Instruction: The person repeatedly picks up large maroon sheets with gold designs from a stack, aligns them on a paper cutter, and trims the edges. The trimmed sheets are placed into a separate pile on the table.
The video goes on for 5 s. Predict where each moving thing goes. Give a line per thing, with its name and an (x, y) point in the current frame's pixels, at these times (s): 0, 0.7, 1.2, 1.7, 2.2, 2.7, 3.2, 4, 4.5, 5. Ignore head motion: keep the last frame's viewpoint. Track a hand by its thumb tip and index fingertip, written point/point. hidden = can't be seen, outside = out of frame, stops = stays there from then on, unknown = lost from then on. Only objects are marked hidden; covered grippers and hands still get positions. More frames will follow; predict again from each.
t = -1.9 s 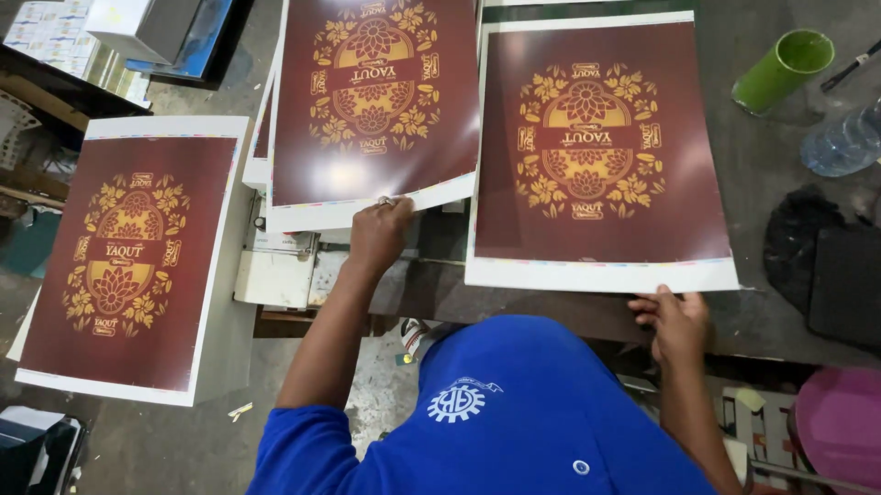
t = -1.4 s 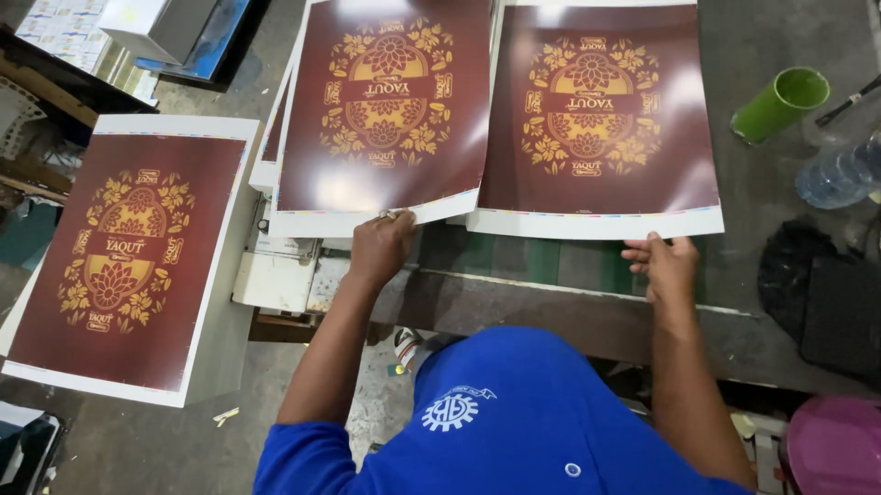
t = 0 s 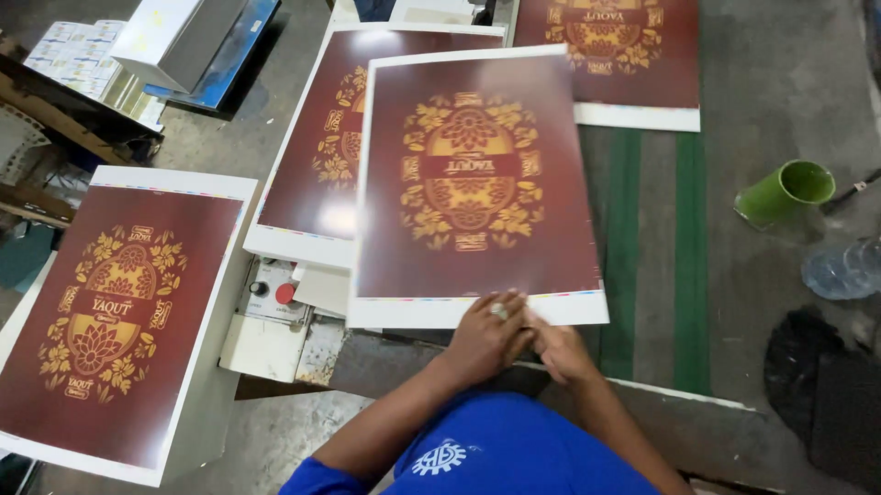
maroon sheet with gold design: (474, 179) (598, 207) (580, 115) (592, 28) (592, 28) (592, 28) hidden hidden hidden hidden
maroon sheet with gold design: (330, 138) (367, 137) (367, 118) (363, 96) (476, 187) (601, 181) (598, 115) (669, 202) (669, 202) hidden
maroon sheet with gold design: hidden hidden hidden hidden (324, 137) (376, 122) (382, 128) (542, 240) (620, 249) (599, 193)
maroon sheet with gold design: hidden hidden hidden hidden hidden hidden hidden (359, 143) (384, 137) (384, 157)
left hand: (519, 330)/(521, 308) (397, 275)/(396, 242) (386, 258)/(389, 247) (379, 247)/(383, 227) (470, 293)/(467, 267) (380, 246)/(385, 234) (389, 265)/(394, 260) (458, 294)/(449, 260) (384, 254)/(388, 248) (396, 283)/(398, 275)
right hand: (532, 326)/(522, 314) (673, 318)/(675, 310) (645, 240)/(647, 235) (603, 198)/(593, 198) (602, 294)/(603, 278) (690, 311)/(690, 301) (667, 242)/(660, 237) (641, 331)/(642, 320) (696, 371)/(697, 361) (657, 296)/(649, 291)

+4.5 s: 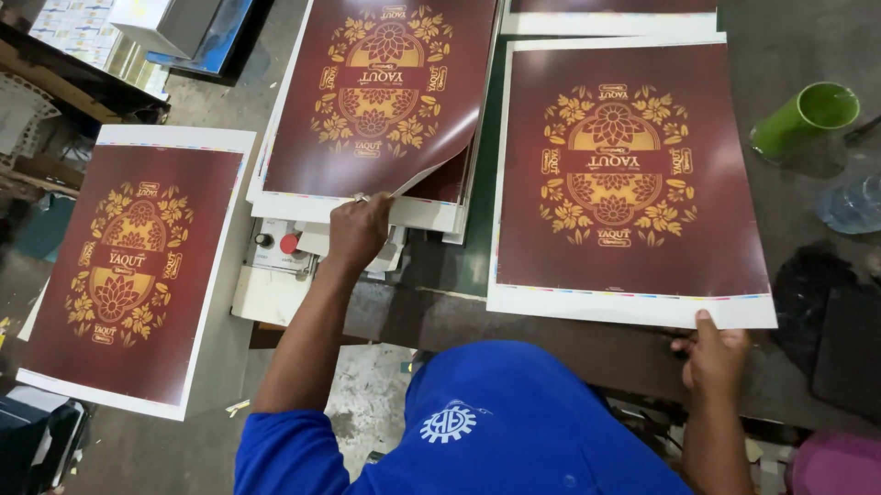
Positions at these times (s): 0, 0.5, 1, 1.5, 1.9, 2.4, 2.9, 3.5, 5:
maroon sheet with gold design: (618, 170) (595, 112) (610, 108) (610, 108) (610, 108) hidden hidden hidden hidden
maroon sheet with gold design: (381, 85) (381, 100) (452, 168) (434, 145) (557, 160) (613, 179) (611, 74) (623, 43) hidden
maroon sheet with gold design: hidden hidden (288, 136) (288, 136) (288, 136) (363, 108) (374, 140) (459, 194) (627, 169)
maroon sheet with gold design: hidden hidden hidden hidden hidden hidden hidden (311, 115) (439, 187)
left hand: (387, 208)/(391, 202) (400, 233)/(401, 225) (526, 311)/(522, 289) (499, 280)/(502, 267) (428, 244)/(403, 194) (377, 206)/(380, 200) (407, 238)/(409, 227) (509, 290)/(510, 272) (523, 338)/(516, 328)
right hand: (702, 311)/(703, 302) (662, 240)/(654, 236) (548, 300)/(539, 283) (540, 262)/(529, 258) (664, 308)/(666, 297) (705, 326)/(708, 315) (689, 197)/(685, 191) (581, 284)/(572, 273) (583, 314)/(577, 285)

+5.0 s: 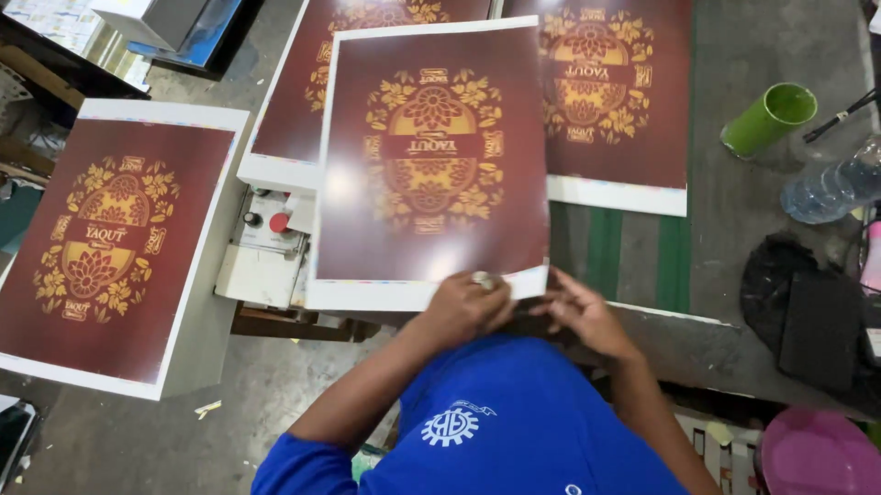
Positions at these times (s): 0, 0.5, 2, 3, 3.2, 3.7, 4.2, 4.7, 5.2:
maroon sheet with gold design: (434, 157) (552, 175) (572, 73) (572, 73) (572, 73) hidden hidden hidden hidden
maroon sheet with gold design: (300, 83) (300, 83) (404, 165) (524, 219) (534, 205) (569, 138) (537, 51) stops
maroon sheet with gold design: hidden hidden (335, 35) (335, 35) (332, 57) (360, 63) (438, 162) (575, 178) (585, 197)
maroon sheet with gold design: hidden hidden hidden hidden hidden (190, 70) (190, 70) (190, 70) (288, 45)
left hand: (509, 305)/(502, 296) (430, 194)/(425, 172) (494, 306)/(487, 293) (354, 172)/(354, 152) (352, 183)/(345, 158) (341, 165)/(343, 160) (494, 306)/(486, 297) (387, 196)/(377, 152) (372, 166)/(374, 152)
right hand: (564, 292)/(559, 268) (672, 308)/(675, 295) (523, 306)/(512, 295) (658, 388)/(664, 379) (655, 360)/(665, 346) (658, 272)/(663, 262) (535, 296)/(525, 285) (648, 333)/(658, 319) (655, 350)/(663, 340)

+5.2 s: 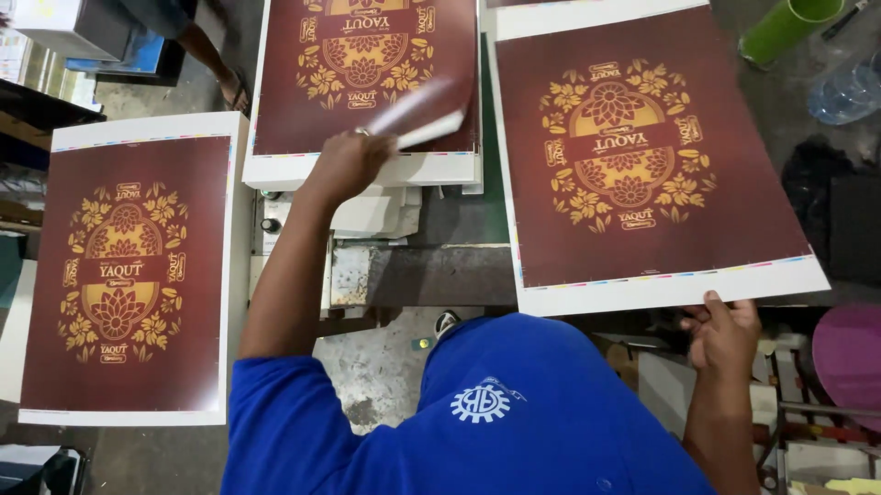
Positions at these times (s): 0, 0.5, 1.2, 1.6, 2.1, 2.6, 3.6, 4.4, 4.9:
maroon sheet with gold design: (628, 148) (617, 102) outside outside outside outside outside hidden hidden
maroon sheet with gold design: (366, 44) (593, 65) (586, 132) (609, 150) (623, 176) (620, 119) outside outside hidden
maroon sheet with gold design: hidden hidden (385, 26) (385, 26) (366, 33) (426, 118) (591, 149) (629, 120) (718, 12)
maroon sheet with gold design: hidden hidden hidden hidden (441, 110) (441, 110) (441, 110) (374, 56) (409, 92)
left hand: (393, 156)/(391, 142) (431, 198)/(432, 189) (563, 254)/(560, 240) (424, 196)/(408, 145) (372, 124)/(378, 125) (434, 223)/(434, 209) (431, 192)/(416, 148) (386, 178)/(387, 164) (442, 224)/(442, 208)
right hand: (711, 290)/(717, 279) (662, 232)/(664, 222) (610, 256)/(603, 245) (699, 281)/(704, 267) (713, 312)/(720, 299) (684, 233)/(691, 221) (691, 258)/(688, 247) (696, 282)/(699, 272) (670, 223)/(664, 218)

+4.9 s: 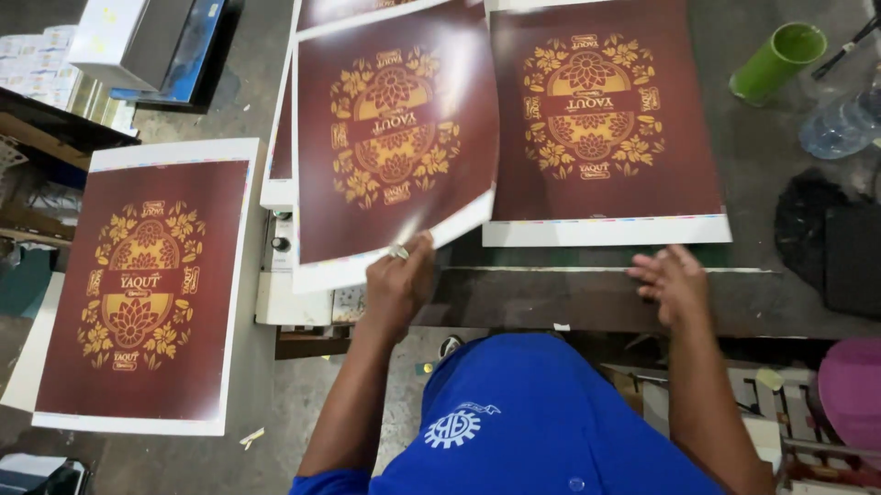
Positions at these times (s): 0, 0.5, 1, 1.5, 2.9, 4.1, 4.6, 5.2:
maroon sheet with gold design: (395, 131) (460, 155) (595, 174) (609, 188) (614, 51) hidden hidden hidden
maroon sheet with gold design: (279, 131) (279, 131) (279, 131) (354, 76) (483, 165) (589, 156) (601, 108) (592, 8)
maroon sheet with gold design: hidden hidden hidden (441, 153) (441, 153) (382, 127) (397, 141) (405, 136)
left hand: (427, 252)/(427, 237) (520, 270)/(514, 258) (406, 209)/(401, 174) (372, 180)/(374, 177) (489, 234)/(485, 222) (408, 249)/(414, 236) (406, 287)/(411, 261) (430, 281)/(435, 259)
right hand: (661, 252)/(657, 246) (586, 275)/(580, 264) (714, 317)/(717, 301) (717, 336)/(720, 321) (630, 285)/(628, 274) (693, 281)/(697, 270) (688, 224)/(694, 211) (656, 116)/(648, 118)

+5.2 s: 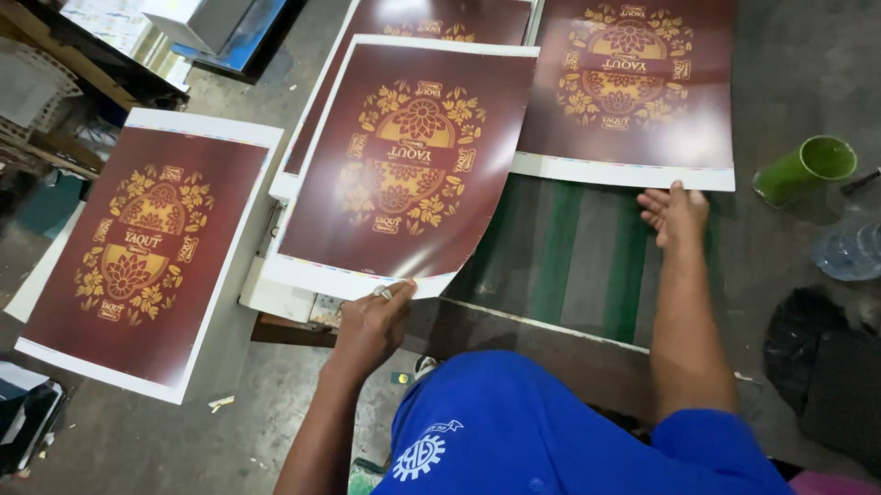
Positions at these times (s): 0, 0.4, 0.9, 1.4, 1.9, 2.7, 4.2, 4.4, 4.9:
maroon sheet with gold design: (407, 159) (442, 163) (565, 165) (611, 177) (598, 136) (601, 44) outside outside hidden
maroon sheet with gold design: (420, 22) (420, 22) (420, 22) (389, 94) (389, 95) (388, 64) (604, 55) (603, 44) outside
maroon sheet with gold design: hidden hidden hidden hidden hidden hidden (387, 57) (391, 51) (398, 44)
left hand: (403, 305)/(412, 285) (512, 306)/(513, 288) (449, 227)/(447, 204) (437, 236)/(434, 209) (423, 210)/(415, 215) (420, 215)/(420, 207) (433, 204)/(416, 157) (425, 199)/(423, 170) (412, 171)/(414, 154)
right hand: (675, 183)/(668, 183) (538, 309)/(530, 288) (670, 309)/(675, 293) (694, 323)/(701, 310) (668, 270)/(670, 260) (668, 166)/(671, 157) (714, 186)/(715, 179) (707, 160)/(708, 155) (671, 113)/(675, 110)

